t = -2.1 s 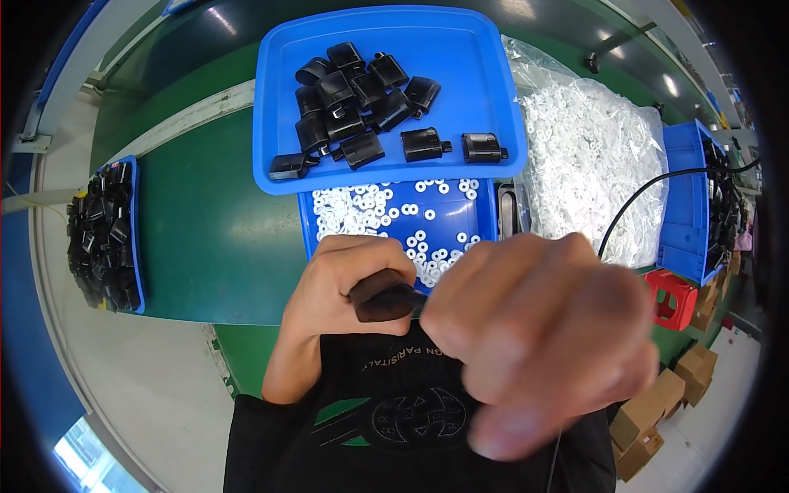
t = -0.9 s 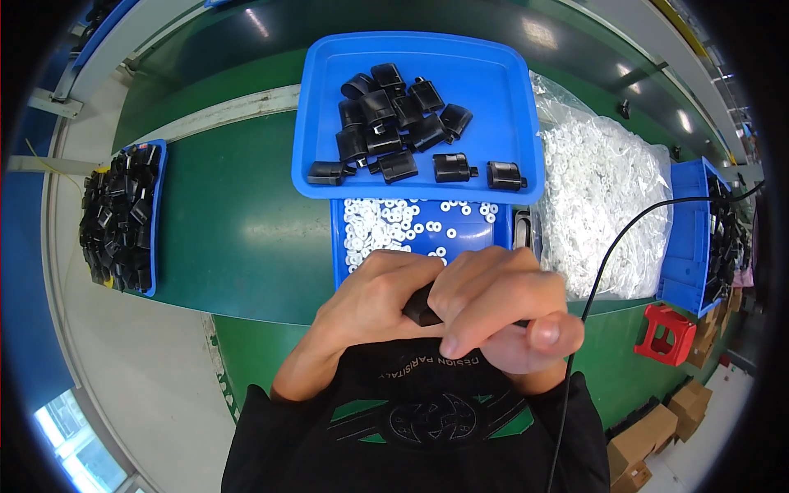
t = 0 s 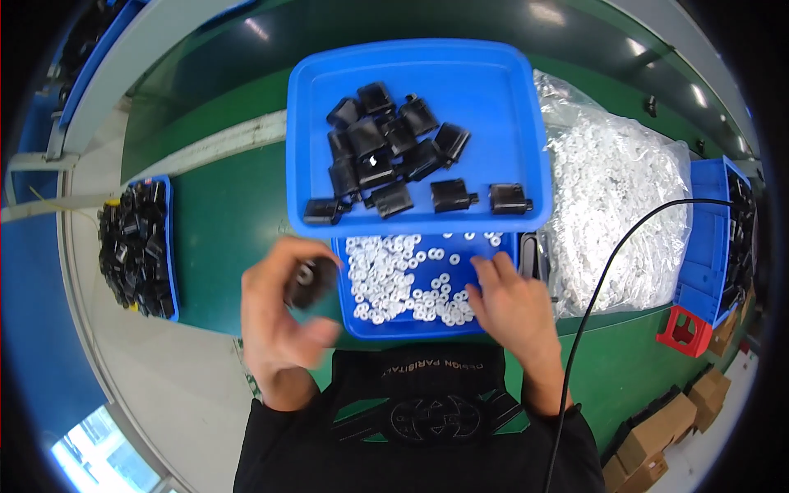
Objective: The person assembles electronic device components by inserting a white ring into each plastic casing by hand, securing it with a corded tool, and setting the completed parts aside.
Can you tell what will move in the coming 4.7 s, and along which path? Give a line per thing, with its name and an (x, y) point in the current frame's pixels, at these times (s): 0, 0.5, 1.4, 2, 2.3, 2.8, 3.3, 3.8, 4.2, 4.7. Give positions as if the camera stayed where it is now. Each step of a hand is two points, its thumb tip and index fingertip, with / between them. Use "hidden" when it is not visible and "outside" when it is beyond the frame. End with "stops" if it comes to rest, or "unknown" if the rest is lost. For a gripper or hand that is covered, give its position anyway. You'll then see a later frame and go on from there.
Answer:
black plastic casing: (311, 281) (241, 87) (272, 74) hidden hidden hidden hidden hidden hidden hidden
black plastic casing: (451, 141) (451, 141) (464, 157) (433, 279) (440, 293) (440, 292) (451, 301) (436, 323) (433, 324) (448, 329)
black rod-shaped pressing tool: hidden hidden hidden hidden hidden hidden (493, 340) (486, 355) (513, 348) (554, 387)
small white ring: hidden hidden hidden (475, 301) (436, 285) (432, 284) (446, 298) hidden hidden hidden
left hand: (329, 309)/(307, 260) (256, 88)/(241, 76) (455, 177)/(462, 144) (442, 294)/(442, 246) (445, 301)/(446, 260) (450, 305)/(442, 258) (422, 320)/(398, 238) (438, 331)/(448, 275) (446, 331)/(456, 306) (459, 337)/(465, 308)
right hand: (469, 289)/(475, 265) (465, 297)/(466, 290) (437, 298)/(439, 285) (449, 317)/(476, 289) (432, 323)/(453, 286) (434, 313)/(460, 270) (447, 319)/(471, 290) (439, 338)/(457, 306) (618, 390)/(537, 403) (591, 395)/(517, 399)

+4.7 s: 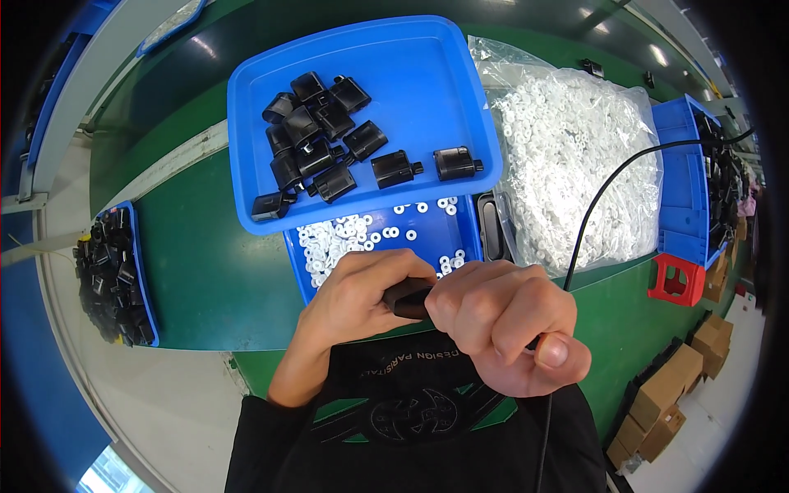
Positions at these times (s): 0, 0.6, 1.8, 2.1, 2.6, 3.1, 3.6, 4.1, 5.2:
black plastic casing: (409, 298) (413, 287) (402, 282) (403, 293) (378, 308) (375, 315) (328, 328) (301, 319) hidden
black rod-shaped pressing tool: (533, 341) hidden hidden hidden (441, 376) (462, 368) (475, 363) hidden hidden
left hand: (429, 310)/(429, 277) (432, 295)/(426, 266) (421, 288)/(410, 260) (419, 285)/(409, 262) (404, 285)/(397, 280) (415, 311)/(399, 286) (375, 302)/(352, 298) (338, 289)/(312, 283) (247, 111)/(235, 85)
right hand: (580, 344)/(493, 363) (608, 348)/(507, 364) (439, 379)/(431, 360) (483, 367)/(447, 357) (640, 451)/(579, 447) (483, 428)/(443, 408) (629, 445)/(598, 436) (432, 281)/(435, 262) (418, 262)/(428, 254)

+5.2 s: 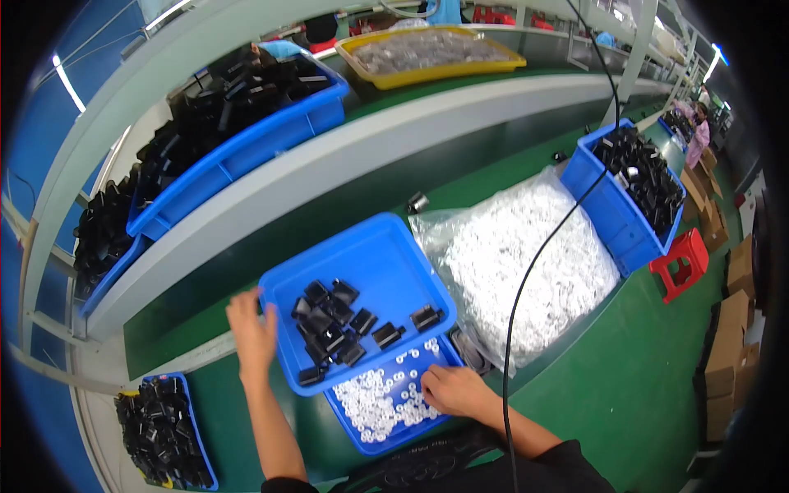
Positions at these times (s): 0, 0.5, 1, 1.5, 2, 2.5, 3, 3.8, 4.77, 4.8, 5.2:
black plastic casing: (387, 334) (391, 331) (360, 333) (341, 329) (322, 344) (370, 361) (379, 376) (386, 368) (377, 378) (380, 377) (399, 385)
black rod-shaped pressing tool: hidden hidden hidden hidden hidden (441, 381) (420, 380) (413, 351) (396, 357) (399, 360) (381, 372)
small white ring: hidden hidden hidden hidden hidden (412, 377) (403, 373) (389, 366) hidden hidden hidden
left hand: (275, 312)/(261, 294) (393, 342)/(389, 319) (357, 340)/(358, 308) (346, 338)/(330, 306) (338, 357)/(320, 320) (370, 375)/(371, 339) (375, 394)/(381, 364) (409, 384)/(403, 348) (407, 383)/(398, 367) (409, 383)/(399, 367) (415, 389)/(406, 372)
right hand: (424, 392)/(430, 384) (420, 399)/(412, 389) (418, 393)/(406, 386) (421, 387)/(407, 380) (408, 397)/(395, 380) (411, 387)/(408, 370) (393, 390)/(376, 362) (445, 367)/(405, 357) (445, 384)/(405, 363) (467, 373)/(427, 366) (447, 389)/(425, 404)

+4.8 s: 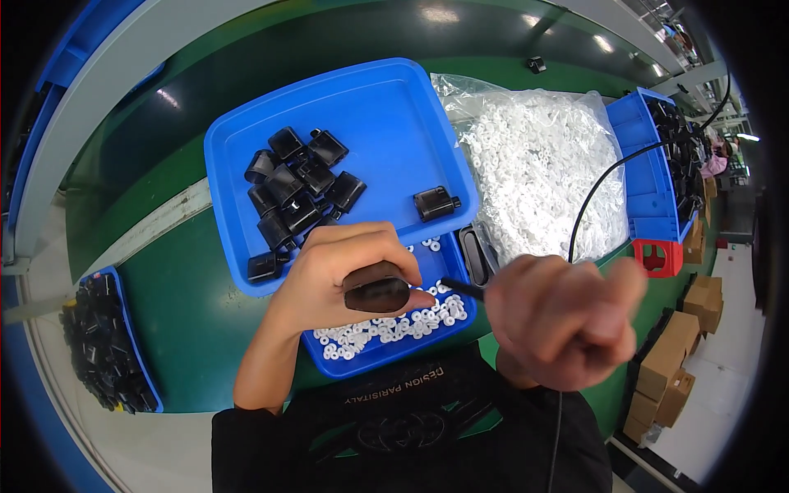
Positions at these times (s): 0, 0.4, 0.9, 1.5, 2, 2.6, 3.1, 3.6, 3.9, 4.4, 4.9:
black plastic casing: (376, 287) (401, 303) (400, 294) (395, 301) (398, 303) (381, 276) (324, 349) (163, 165) (185, 168) stops
black plastic casing: (323, 237) (323, 237) (323, 237) (323, 237) (323, 237) (323, 237) (323, 237) (323, 237) (323, 237) (323, 237) (320, 220)
black rod-shaped pressing tool: (471, 291) (435, 314) hidden hidden hidden hidden (441, 291) hidden hidden hidden hidden
left hand: (418, 300)/(410, 276) (424, 310)/(418, 284) (420, 304)/(416, 275) (422, 309)/(416, 281) (426, 305)/(416, 279) (401, 282)/(394, 258) (361, 302)/(338, 314) (177, 165)/(162, 158) (193, 174)/(174, 158) (306, 237)/(293, 198) (322, 238)/(313, 199)
right hand: (607, 345)/(537, 317) (591, 381)/(531, 397) (519, 353)/(458, 371) (532, 381)/(439, 373) (492, 387)/(460, 374) (462, 404)/(423, 377) (400, 372)/(409, 355) (416, 295)/(419, 287) (413, 288)/(415, 282) (410, 295)/(416, 285) (410, 292)/(407, 280)

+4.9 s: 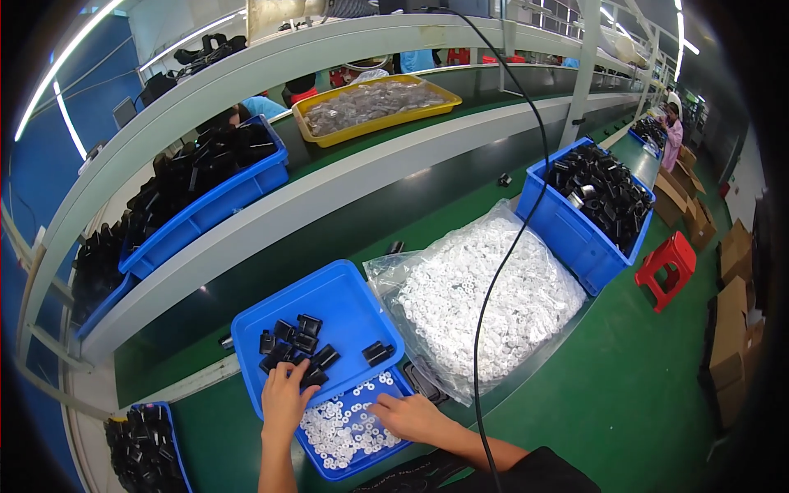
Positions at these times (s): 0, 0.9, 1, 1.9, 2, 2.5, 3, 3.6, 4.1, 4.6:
black plastic casing: (308, 377) (306, 402) (313, 409) (332, 430) (330, 432) (342, 433) (340, 438) (334, 437) stops
black rod-shaped pressing tool: hidden hidden hidden (384, 430) (381, 433) (324, 419) (317, 427) hidden hidden hidden
left hand: (315, 390)/(303, 365) (325, 416)/(311, 388) (332, 425)/(319, 395) (346, 448)/(338, 413) (353, 445)/(346, 413) (365, 447)/(355, 425) (367, 451)/(355, 429) (365, 447)/(353, 427) (366, 449)/(354, 429) (361, 442)/(342, 431)
right hand: (385, 418)/(379, 411) (374, 411)/(366, 398) (368, 416)/(357, 401) (358, 451)/(343, 423) (354, 454)/(337, 425) (360, 417)/(364, 410) (345, 429)/(340, 437) (356, 440)/(354, 443) (351, 443)/(346, 445) (358, 426)/(361, 445)

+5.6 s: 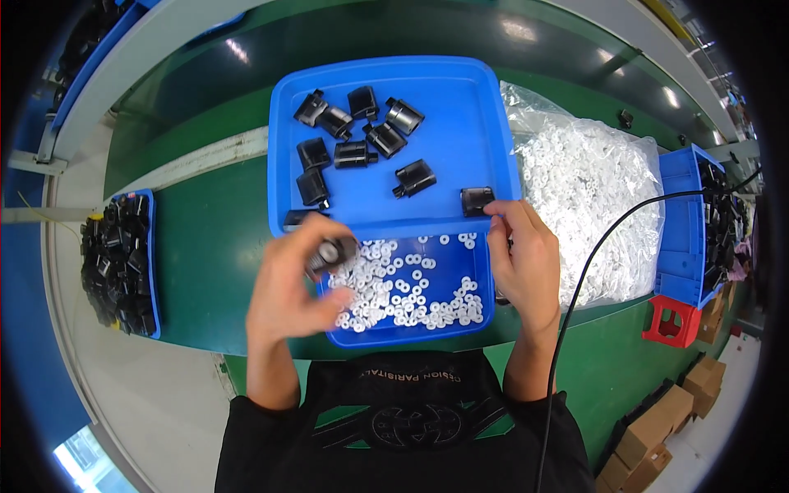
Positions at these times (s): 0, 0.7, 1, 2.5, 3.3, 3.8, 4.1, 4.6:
black plastic casing: (330, 254) (247, 113) (250, 105) hidden hidden hidden hidden hidden
black plastic casing: (300, 219) (300, 219) (304, 219) (385, 307) (397, 327) (389, 315) (402, 323) (410, 328)
black rod-shaped pressing tool: hidden hidden hidden hidden hidden (425, 337) (408, 323) (403, 328)
left hand: (345, 280)/(339, 235) (263, 125)/(253, 108) (314, 238)/(310, 208) (399, 325)/(379, 296) (381, 356)/(378, 309) (419, 326)/(410, 296) (426, 333)/(434, 309) (423, 336)/(439, 315)
right hand: (493, 222)/(490, 210) (481, 211)/(481, 183) (432, 234)/(428, 218) (397, 340)/(397, 312) (405, 347)/(392, 302) (588, 418)/(565, 438) (506, 414)/(497, 387) (470, 418)/(470, 388)

